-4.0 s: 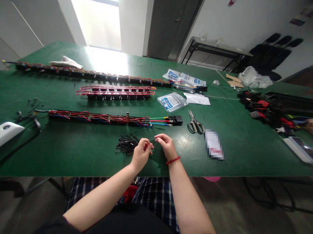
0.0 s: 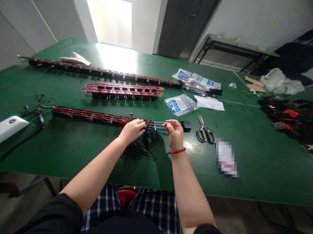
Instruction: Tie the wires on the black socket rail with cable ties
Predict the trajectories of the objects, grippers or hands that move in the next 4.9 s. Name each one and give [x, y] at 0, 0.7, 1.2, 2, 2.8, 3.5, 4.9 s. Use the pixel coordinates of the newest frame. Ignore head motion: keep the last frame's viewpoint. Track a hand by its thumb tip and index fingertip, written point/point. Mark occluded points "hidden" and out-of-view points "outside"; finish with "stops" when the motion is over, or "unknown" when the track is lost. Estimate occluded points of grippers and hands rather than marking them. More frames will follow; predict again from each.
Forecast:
black socket rail with coloured wires: [120, 121] [123, 115] [125, 110] stops
thin black cable tie: [162, 125] [155, 111] [155, 109] [154, 108] [153, 109] [152, 109] [149, 112]
left hand: [145, 128]/[146, 128] [145, 124]/[148, 118] [146, 118]/[148, 114] [146, 117]/[149, 114] [145, 117]/[148, 114] [145, 117]/[148, 114] [146, 121]/[148, 113]
right hand: [167, 124]/[167, 124] [160, 107]/[161, 107] [160, 105]/[160, 105] [159, 105]/[159, 105] [157, 106]/[156, 106] [154, 109]/[153, 108] [152, 111]/[150, 112]

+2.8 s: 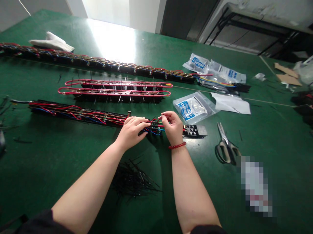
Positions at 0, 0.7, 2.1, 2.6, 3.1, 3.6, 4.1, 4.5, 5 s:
thin black cable tie: [157, 120] [156, 119] [152, 123] [152, 123] [153, 124] [152, 126] stops
left hand: [146, 130]/[150, 125] [146, 130]/[150, 125] [147, 134]/[150, 124] [147, 132]/[152, 135] [149, 134]/[151, 136] [150, 134]/[152, 134] stops
right hand: [163, 115]/[161, 114] [159, 119]/[156, 118] [155, 123]/[153, 124] [155, 123]/[153, 124] [155, 123]/[152, 124] [154, 123]/[152, 124] [153, 124]/[151, 125] stops

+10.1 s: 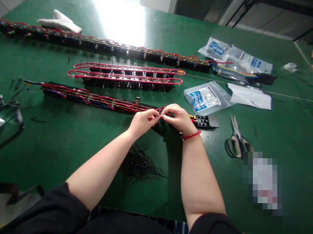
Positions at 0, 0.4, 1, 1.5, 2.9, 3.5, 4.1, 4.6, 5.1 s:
thin black cable tie: [160, 116] [161, 116] [161, 116] [161, 116] [162, 113] [164, 125] [161, 123] stops
right hand: [162, 115]/[162, 116] [163, 114]/[163, 115] [163, 113]/[163, 114] [163, 112]/[164, 113] [165, 112]/[165, 113] [165, 122]/[162, 128] [159, 124]/[160, 131] stops

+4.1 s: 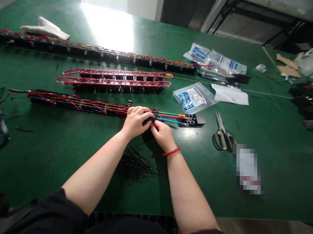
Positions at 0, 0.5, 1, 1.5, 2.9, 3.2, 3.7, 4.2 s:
left hand: [151, 119]/[153, 117] [151, 118]/[153, 117] [151, 118]/[152, 117] [150, 118]/[152, 117] [139, 112]/[140, 110] [130, 106]/[121, 99] [119, 114]/[113, 102] [118, 114]/[114, 105]
right hand: [152, 124]/[153, 131] [151, 126]/[152, 131] [151, 126]/[152, 132] [153, 125]/[156, 131] [154, 137]/[164, 122] unknown

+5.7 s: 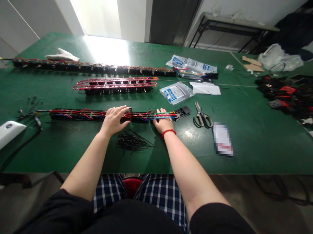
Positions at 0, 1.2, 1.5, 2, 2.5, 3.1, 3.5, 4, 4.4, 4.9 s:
left hand: [128, 120]/[128, 108] [132, 120]/[132, 107] [133, 121]/[131, 106] [134, 122]/[131, 110] [130, 121]/[132, 112] [130, 121]/[134, 111] stops

